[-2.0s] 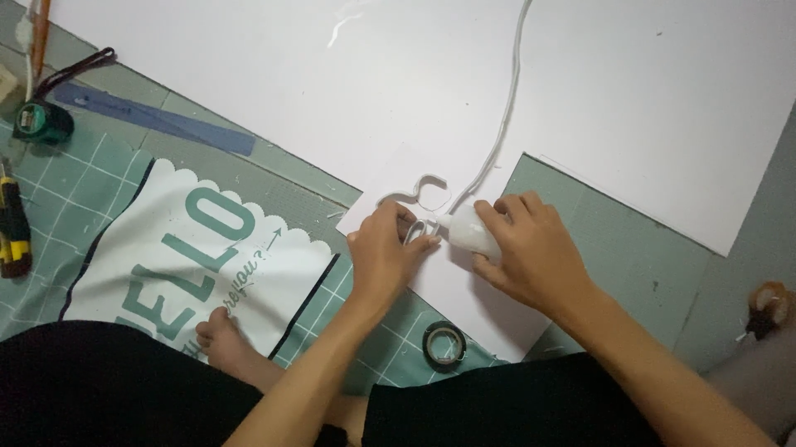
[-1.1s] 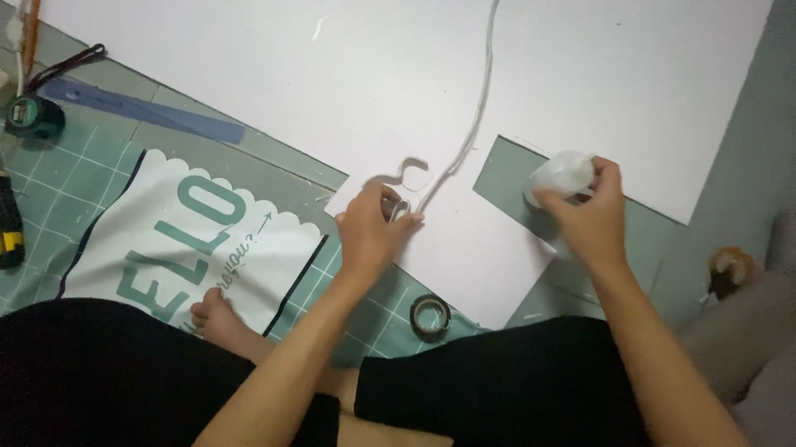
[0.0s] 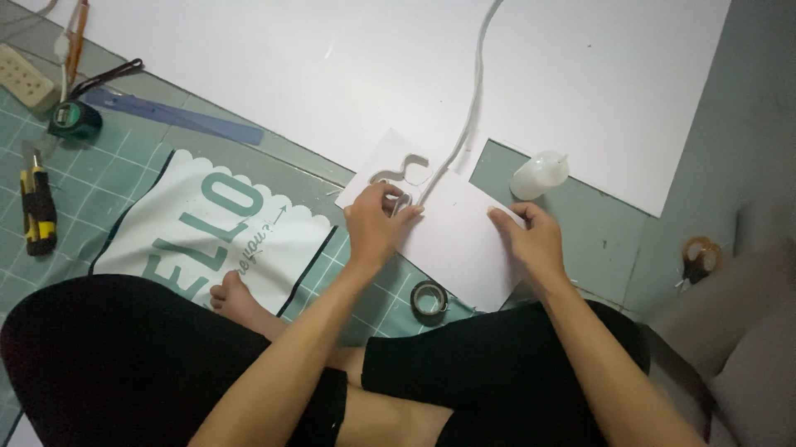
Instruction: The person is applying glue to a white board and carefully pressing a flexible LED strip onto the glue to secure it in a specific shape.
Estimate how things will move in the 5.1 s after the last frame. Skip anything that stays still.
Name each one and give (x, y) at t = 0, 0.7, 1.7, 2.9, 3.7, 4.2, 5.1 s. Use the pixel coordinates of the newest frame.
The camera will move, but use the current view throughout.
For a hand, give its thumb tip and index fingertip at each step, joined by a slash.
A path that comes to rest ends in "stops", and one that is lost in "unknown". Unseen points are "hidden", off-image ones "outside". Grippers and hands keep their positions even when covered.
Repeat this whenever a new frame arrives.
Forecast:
left hand: (419, 209)/(401, 194) (421, 202)/(401, 191) (425, 200)/(404, 188) (429, 205)/(406, 196) (428, 207)/(413, 198) stops
right hand: (492, 210)/(502, 215) (501, 213)/(509, 212) (503, 212)/(513, 214) (513, 203)/(512, 207) (511, 203)/(513, 203) (506, 206)/(510, 205) (511, 212)/(515, 209)

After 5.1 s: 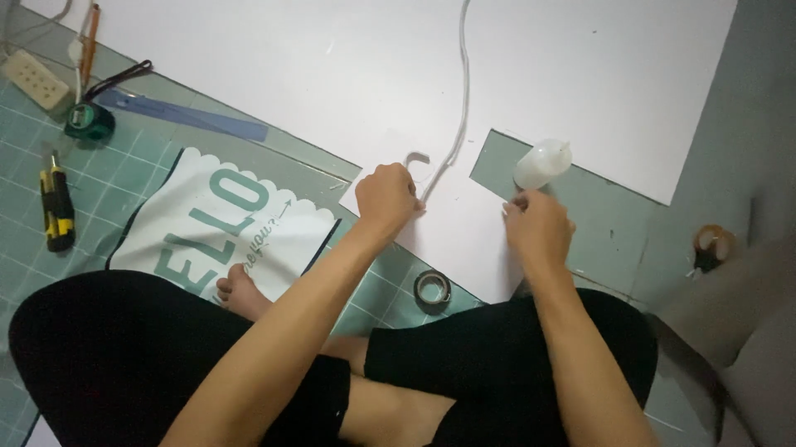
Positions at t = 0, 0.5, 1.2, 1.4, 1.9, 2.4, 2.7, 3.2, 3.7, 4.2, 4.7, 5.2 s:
right hand: (509, 209)/(514, 207) (494, 203)/(500, 202) (509, 192)/(499, 185) (508, 194)/(499, 184) (512, 192)/(504, 195) (515, 197)/(507, 195) (512, 198)/(507, 194) (518, 203)/(517, 202) (511, 196)/(511, 197) (465, 201)/(465, 193) (448, 220)/(431, 186) (458, 204)/(443, 168)

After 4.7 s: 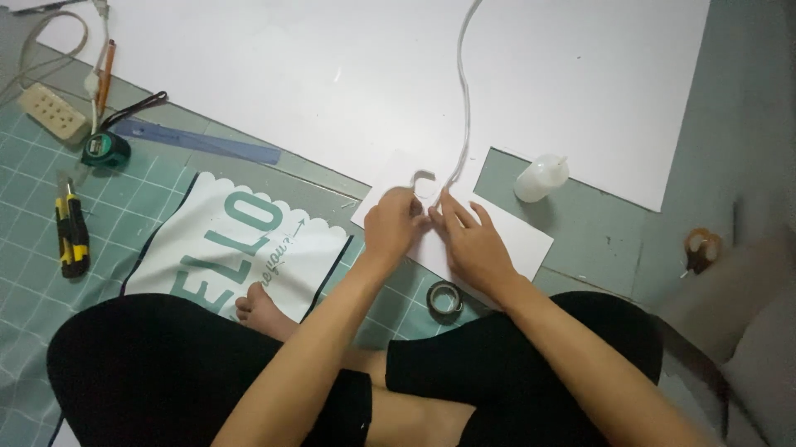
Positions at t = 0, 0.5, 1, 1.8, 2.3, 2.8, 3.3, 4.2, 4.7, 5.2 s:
right hand: (448, 234)/(430, 203) (456, 219)/(441, 185) (449, 225)/(430, 201) (424, 207)/(470, 164) (423, 201)/(479, 160) (426, 207)/(482, 164) (431, 197)/(477, 163) (554, 211)/(549, 218) (472, 221)/(488, 202) (477, 200)/(489, 183)

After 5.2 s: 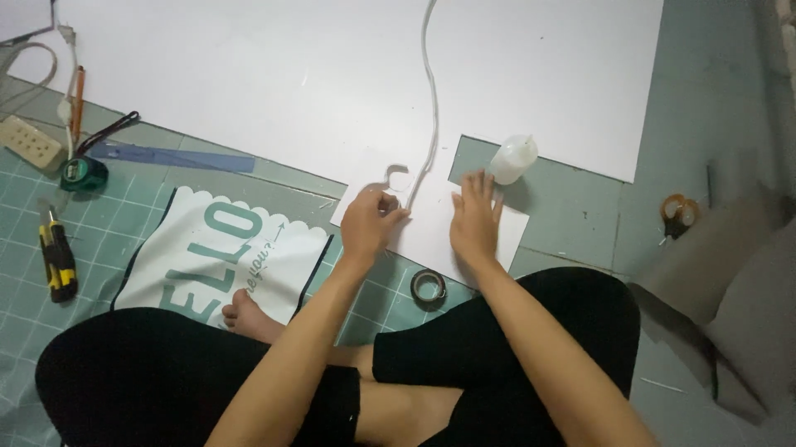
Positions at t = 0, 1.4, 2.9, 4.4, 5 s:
flexible white LED strip: (412, 196) (400, 198) (394, 203) stops
left hand: (408, 212)/(395, 205) (403, 210)/(393, 202) (392, 191)/(384, 190) (421, 184)/(426, 192) (513, 194)/(491, 144)
right hand: (454, 193)/(466, 175) (530, 211)/(506, 191) (473, 197)/(477, 191) (488, 193)/(473, 196) (583, 194)/(562, 192)

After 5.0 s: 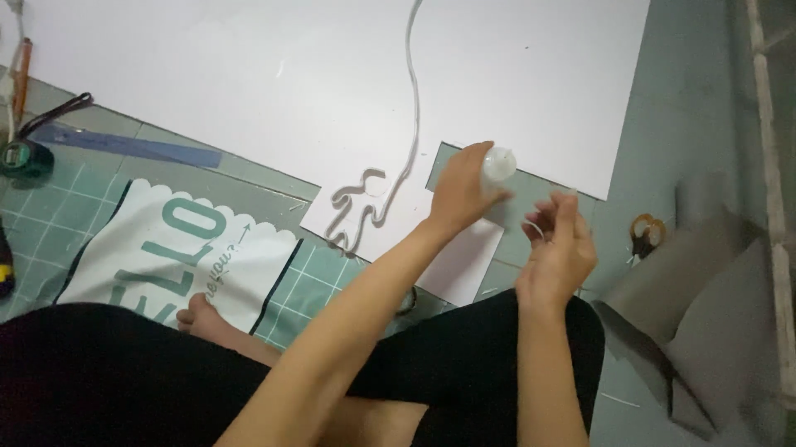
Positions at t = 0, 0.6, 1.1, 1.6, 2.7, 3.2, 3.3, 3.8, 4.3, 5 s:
translucent white glue bottle: (498, 169) (352, 141) (350, 178) (354, 180) (370, 195) stops
flexible white LED strip: (387, 204) (387, 204) (384, 188) (384, 181) (393, 181) (393, 180) (392, 179) (394, 180) (401, 181) (418, 182)
left hand: (509, 196)/(490, 144) (366, 168)/(359, 116) (360, 203)/(358, 152) (358, 209)/(358, 163) (353, 213)/(361, 182) (356, 209)/(364, 180) stops
right hand: (579, 200)/(557, 197) (395, 231)/(400, 219) (392, 232)/(395, 218) (388, 230)/(392, 214) (386, 235)/(390, 216) (385, 233)/(389, 216) (385, 234)/(389, 214) (385, 233)/(388, 214) (386, 233)/(390, 211) (391, 233)/(394, 210)

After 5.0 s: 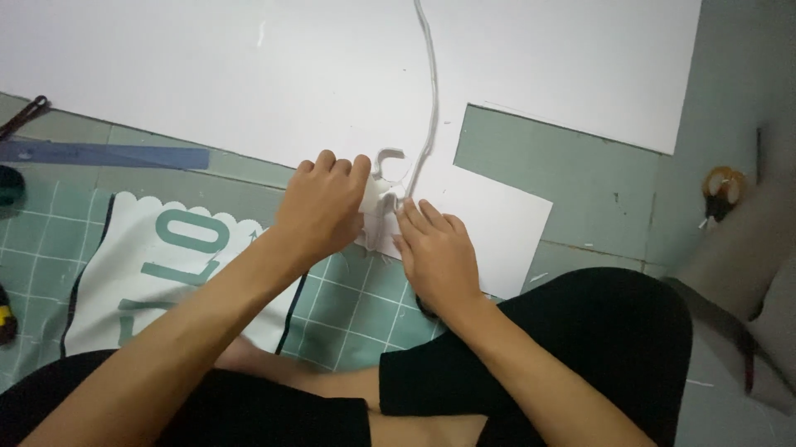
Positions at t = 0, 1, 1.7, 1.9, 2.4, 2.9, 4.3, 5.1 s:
translucent white glue bottle: (372, 194) (371, 189) (301, 144) (267, 151) (251, 157) (245, 168) stops
left hand: (351, 209)/(359, 174) (360, 209)/(363, 168) (320, 162)/(276, 115) (290, 157)/(236, 123) (279, 160)/(216, 132) (272, 197)/(217, 159) (334, 201)/(321, 207) (335, 205)/(327, 200)

